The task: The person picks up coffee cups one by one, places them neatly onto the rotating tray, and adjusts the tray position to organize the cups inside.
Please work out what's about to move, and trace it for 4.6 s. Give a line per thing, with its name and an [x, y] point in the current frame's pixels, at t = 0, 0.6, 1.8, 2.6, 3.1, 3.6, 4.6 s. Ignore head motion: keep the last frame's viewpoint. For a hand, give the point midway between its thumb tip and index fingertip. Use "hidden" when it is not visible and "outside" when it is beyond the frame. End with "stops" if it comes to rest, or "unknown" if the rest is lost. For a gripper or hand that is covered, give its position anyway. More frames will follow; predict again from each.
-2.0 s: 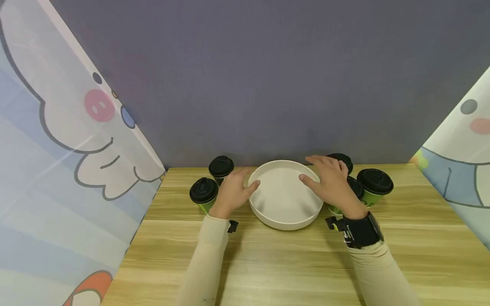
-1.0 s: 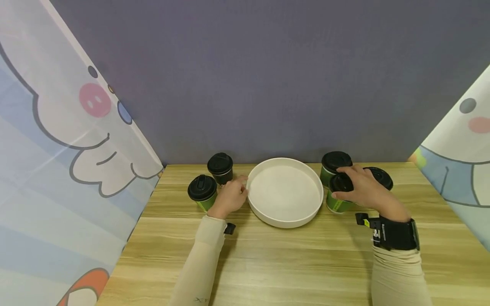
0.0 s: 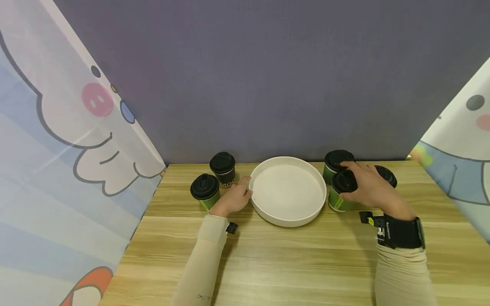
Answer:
green coffee cup with black lid: [342, 190] [345, 181] [311, 177] [287, 187] [277, 190] [276, 191] [271, 190]
right hand: [344, 181] [349, 172] [315, 169] [286, 183] [274, 190] [276, 189] [269, 190]

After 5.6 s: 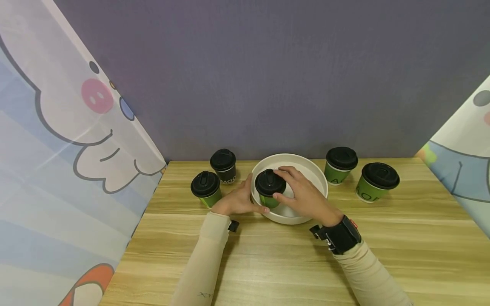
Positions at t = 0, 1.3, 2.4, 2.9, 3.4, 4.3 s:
right hand: [274, 185] [343, 158] [373, 166] [372, 168] [374, 168] [379, 159]

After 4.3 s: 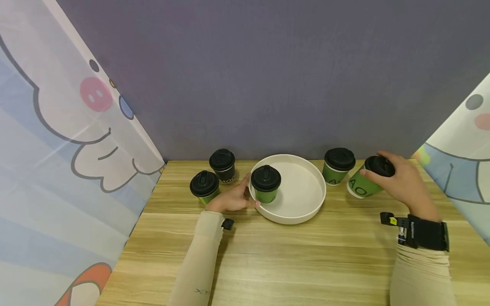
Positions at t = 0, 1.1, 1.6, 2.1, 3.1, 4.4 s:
green coffee cup with black lid: [371, 177] [334, 175] [316, 179] [303, 184] [287, 193] [281, 195]
right hand: [376, 160] [337, 166] [317, 172] [303, 179] [284, 191] [284, 192]

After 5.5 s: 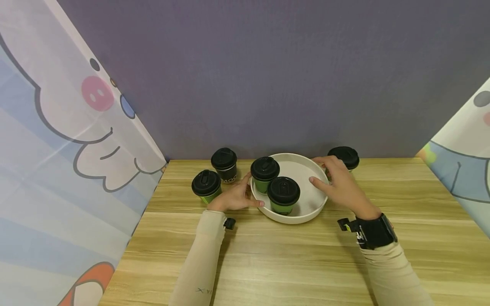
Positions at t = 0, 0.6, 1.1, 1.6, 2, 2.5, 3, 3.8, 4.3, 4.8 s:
green coffee cup with black lid: [265, 173] [265, 173] [265, 172] [266, 169] [267, 167] [268, 165] stops
green coffee cup with black lid: [283, 196] [282, 195] [280, 194] [277, 193] [273, 191] [271, 190] stops
right hand: [315, 171] [344, 162] [346, 163] [344, 165] [345, 167] [345, 170] [345, 171] [349, 169] [353, 166] [352, 165]

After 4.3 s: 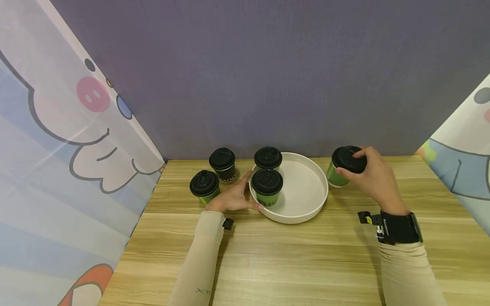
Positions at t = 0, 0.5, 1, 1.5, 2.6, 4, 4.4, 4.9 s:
green coffee cup with black lid: [268, 162] [268, 161] [269, 161] [269, 161] [271, 159] [278, 158] stops
green coffee cup with black lid: [267, 187] [267, 187] [266, 186] [266, 186] [264, 183] [261, 176] stops
green coffee cup with black lid: [345, 166] [343, 164] [332, 167] [323, 170] [299, 188] [285, 194] [282, 193] [281, 193]
right hand: [352, 165] [350, 164] [338, 167] [327, 171] [300, 188] [288, 197] [284, 196] [283, 196]

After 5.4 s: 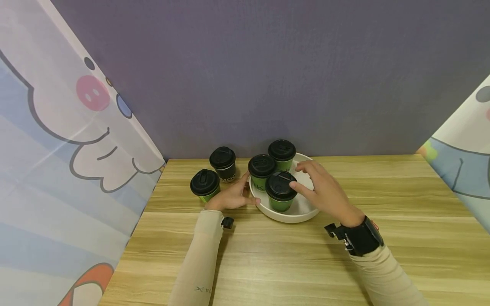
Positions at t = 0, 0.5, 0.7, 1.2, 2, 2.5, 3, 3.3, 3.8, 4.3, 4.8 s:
green coffee cup with black lid: [282, 156] [286, 156] [289, 156] [293, 157] [295, 158] [299, 159] [303, 161] [304, 162] [306, 164] [308, 165] [310, 167]
green coffee cup with black lid: [261, 171] [263, 168] [263, 166] [267, 161] [268, 159] [270, 157] [274, 156] [276, 156] [279, 155] [281, 155] [285, 154]
green coffee cup with black lid: [281, 191] [278, 190] [275, 188] [271, 185] [269, 183] [267, 181] [266, 178] [265, 176] [265, 174] [265, 172] [266, 170]
green coffee cup with black lid: [206, 186] [206, 186] [206, 186] [206, 186] [206, 186] [206, 186] [206, 186] [210, 188] [210, 187] [217, 186] [227, 184]
left hand: [256, 185] [254, 183] [252, 181] [250, 177] [245, 174] [227, 158] [211, 166] [210, 173] [211, 178] [218, 178] [228, 174]
right hand: [295, 179] [318, 172] [323, 172] [329, 172] [328, 177] [329, 181] [330, 184] [329, 186] [327, 188] stops

